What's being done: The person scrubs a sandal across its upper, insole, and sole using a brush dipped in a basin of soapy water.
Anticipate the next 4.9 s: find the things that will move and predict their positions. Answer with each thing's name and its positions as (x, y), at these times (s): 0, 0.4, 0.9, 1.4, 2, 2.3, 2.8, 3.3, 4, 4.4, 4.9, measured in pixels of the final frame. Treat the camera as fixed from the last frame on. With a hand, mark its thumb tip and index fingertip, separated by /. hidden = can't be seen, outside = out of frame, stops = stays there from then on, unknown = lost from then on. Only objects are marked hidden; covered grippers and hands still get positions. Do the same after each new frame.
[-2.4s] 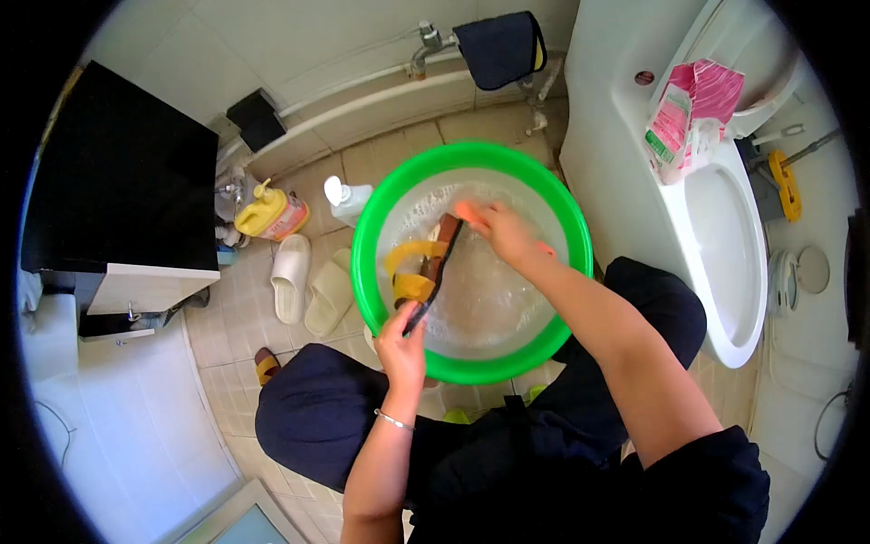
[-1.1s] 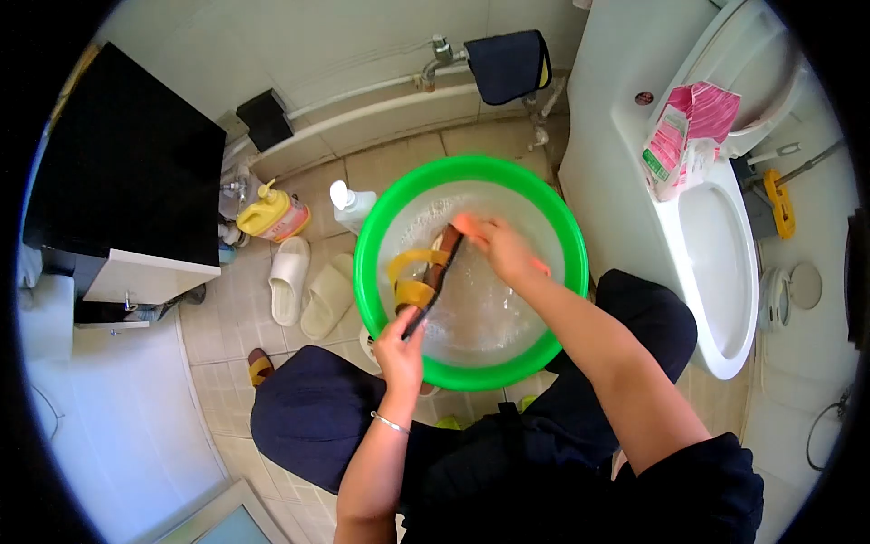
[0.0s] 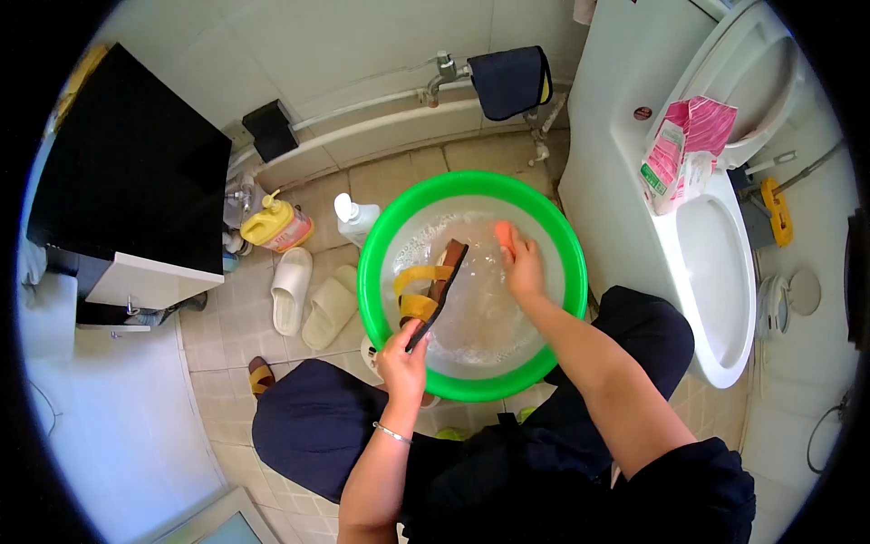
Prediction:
brown sandal with yellow straps: (431, 291) (431, 293) (432, 293) (428, 291) (428, 288) (433, 293) (437, 294) (436, 290) (439, 294) (442, 293) (454, 274)
orange scrub brush: (511, 248) (463, 300) (486, 268) (464, 294) (450, 313) (483, 254) (489, 255) (499, 252) (485, 250) (470, 241) (477, 226)
left hand: (426, 334)/(415, 320) (426, 335)/(415, 322) (428, 333)/(415, 320) (424, 331)/(412, 320) (427, 329)/(413, 317) (433, 340)/(420, 325) (437, 339)/(427, 325) (431, 332)/(415, 320) (435, 339)/(421, 325) (460, 345)/(450, 329) (410, 266)/(383, 245)
right hand: (502, 247)/(512, 225) (451, 308)/(445, 282) (467, 270)/(469, 249) (454, 290)/(455, 269) (442, 323)/(435, 297) (465, 246)/(466, 233) (467, 247)/(466, 242) (490, 244)/(491, 232) (459, 243)/(462, 243) (447, 240)/(461, 230) (446, 233)/(452, 208)

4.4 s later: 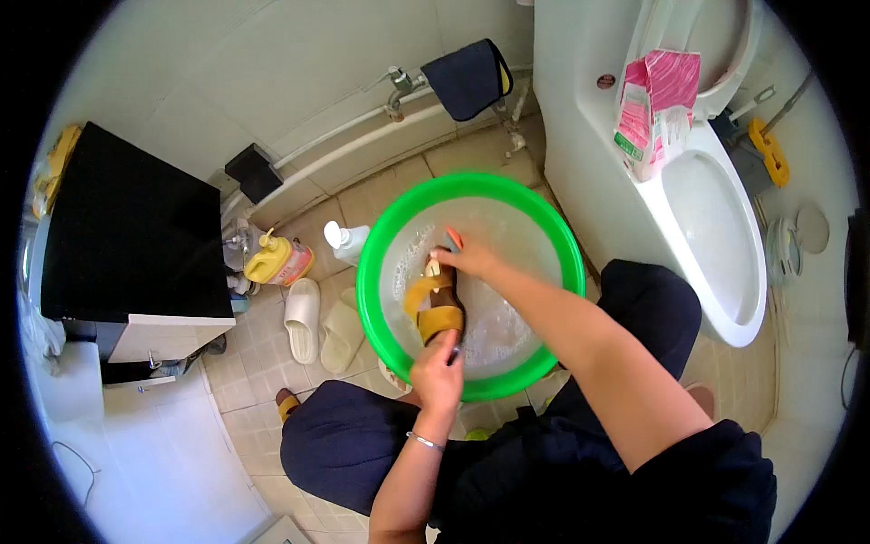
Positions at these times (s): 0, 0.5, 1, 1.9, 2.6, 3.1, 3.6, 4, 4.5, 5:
brown sandal with yellow straps: (439, 301) (442, 281) (431, 309) (430, 296) (444, 318) (428, 315) (428, 315) (434, 310) (427, 313) (437, 309)
orange scrub brush: (459, 245) (456, 230) (517, 259) (479, 266) (460, 265) (462, 284) (470, 274) (454, 277) (464, 290) (452, 270)
left hand: (463, 348)/(450, 334) (395, 282)/(368, 267) (435, 291)/(408, 275) (431, 287)/(403, 270) (445, 301)/(422, 281) (425, 310)/(401, 286) (413, 311)/(389, 291) (415, 309)/(390, 289) (406, 308)/(382, 289) (428, 312)/(397, 271)
right hand: (436, 247)/(449, 236) (425, 244)/(430, 217) (500, 252)/(510, 234) (472, 270)/(460, 253) (423, 288)/(419, 270) (443, 293)/(433, 284) (456, 272)/(449, 256) (438, 283)/(425, 258) (448, 301)/(434, 274) (423, 278)/(418, 252)

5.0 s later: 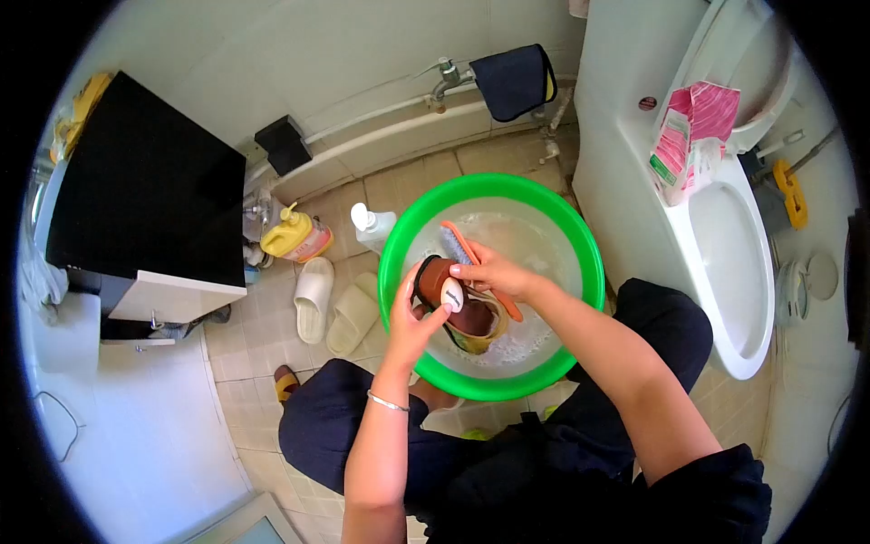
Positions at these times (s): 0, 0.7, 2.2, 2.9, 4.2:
brown sandal with yellow straps: (461, 303) (438, 287) (455, 288) (429, 271) (461, 302)
orange scrub brush: (480, 267) (522, 267) (551, 279) (503, 280) (521, 261)
left hand: (453, 306)/(425, 261) (429, 302)/(394, 266) (449, 327)/(447, 312) (449, 318)/(422, 296) (456, 341)/(467, 327)
right hand: (452, 271)/(446, 245) (515, 266)/(511, 252) (560, 294)/(547, 270) (500, 283)/(501, 264) (514, 263)/(519, 241)

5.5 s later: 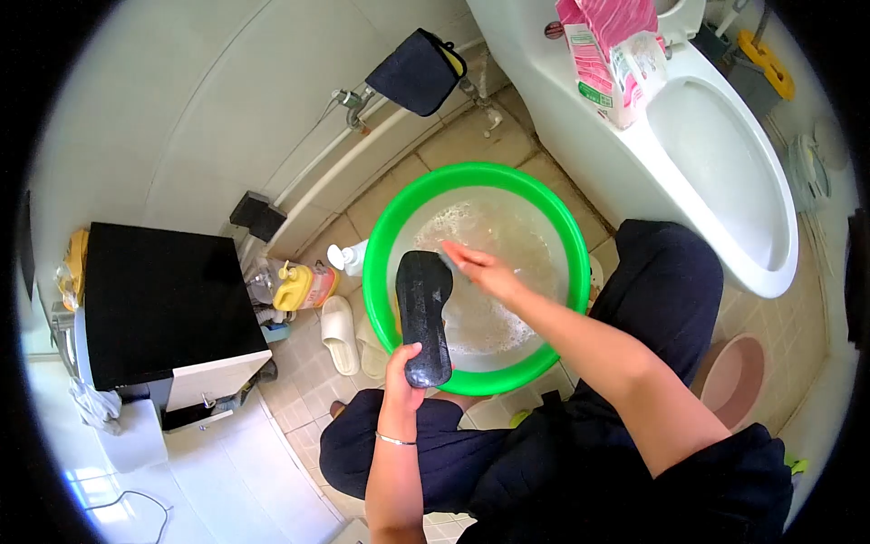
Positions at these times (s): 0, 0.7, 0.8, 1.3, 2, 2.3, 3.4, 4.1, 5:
brown sandal with yellow straps: (424, 316) (419, 318) (418, 318) (420, 318) (431, 327) (426, 328) (426, 330) (427, 329) (452, 337)
orange scrub brush: (470, 265) (506, 235) (507, 251) (443, 292) (445, 270) (436, 284) (460, 256) (452, 253) (459, 263)
left hand: (414, 345)/(431, 332) (415, 351)/(432, 338) (415, 349)/(431, 336) (419, 346)/(431, 331) (426, 353)/(438, 339) (422, 359)/(434, 343) (417, 366)/(434, 348) (424, 366)/(431, 345) (359, 342)/(426, 339)
right hand: (457, 264)/(446, 249) (494, 241)/(489, 223) (498, 246)/(499, 227) (437, 294)/(427, 273) (430, 284)/(417, 267) (423, 292)/(406, 276) (451, 261)/(439, 245) (432, 258)/(415, 244) (464, 302)/(444, 282)

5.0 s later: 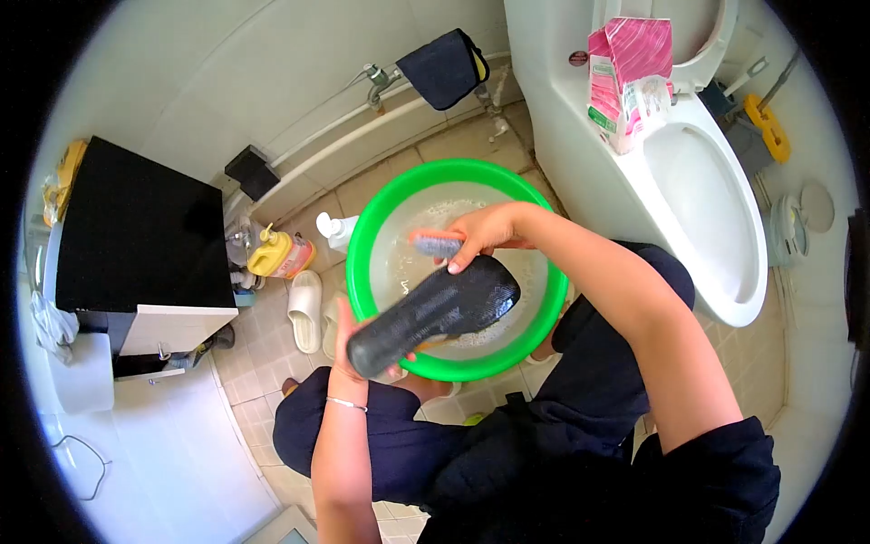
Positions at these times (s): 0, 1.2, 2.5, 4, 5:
orange scrub brush: (454, 242) (445, 259) (447, 256) (443, 284) (446, 288)
left hand: (342, 302)/(408, 311) (432, 320)/(429, 295) (438, 327)/(435, 294) (425, 312)/(421, 285) (429, 316)/(422, 290)
right hand: (454, 277)/(434, 260) (422, 265)/(410, 250) (422, 260)/(407, 253) (423, 283)/(405, 265) (427, 296)/(407, 282)

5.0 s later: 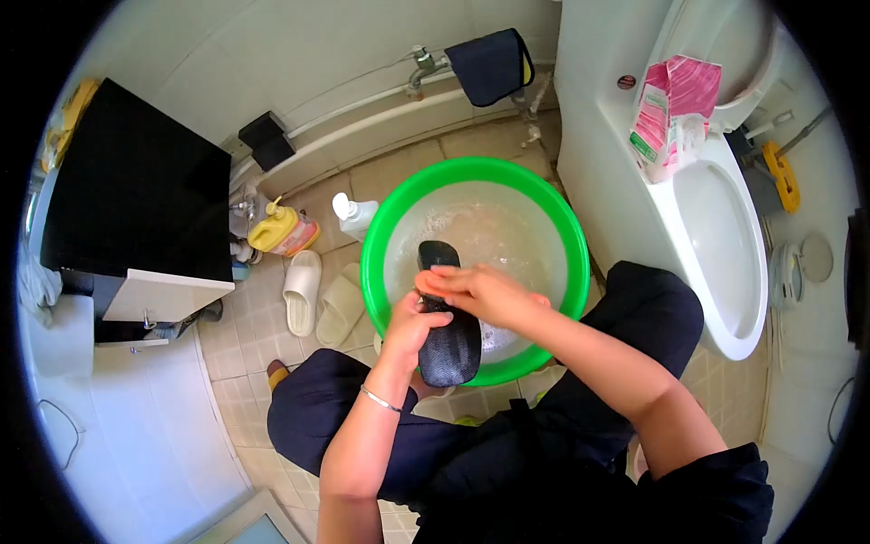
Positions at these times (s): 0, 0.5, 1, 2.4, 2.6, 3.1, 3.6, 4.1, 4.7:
brown sandal with yellow straps: (447, 316) (458, 305) (456, 301) (440, 308) (445, 308) (451, 300) (481, 267) (445, 278) (390, 260)
orange scrub brush: (472, 290) (489, 253) (488, 251) (498, 273) (464, 279) (507, 239) (546, 233) (534, 262) (517, 260)
left hand: (449, 317)/(443, 289) (463, 322)/(448, 272) (462, 319)/(438, 268) (443, 311)/(437, 282) (448, 311)/(440, 281) (454, 315)/(446, 271) (459, 315)/(458, 268) (409, 299)/(402, 268) (402, 276)/(381, 265)
right hand: (451, 296)/(431, 279) (453, 265)/(467, 203) (455, 259)/(463, 197) (492, 259)/(490, 235) (458, 279)/(444, 254) (488, 243)/(500, 208) (507, 191)/(497, 219) (507, 251)/(490, 242) (485, 254)/(481, 233)

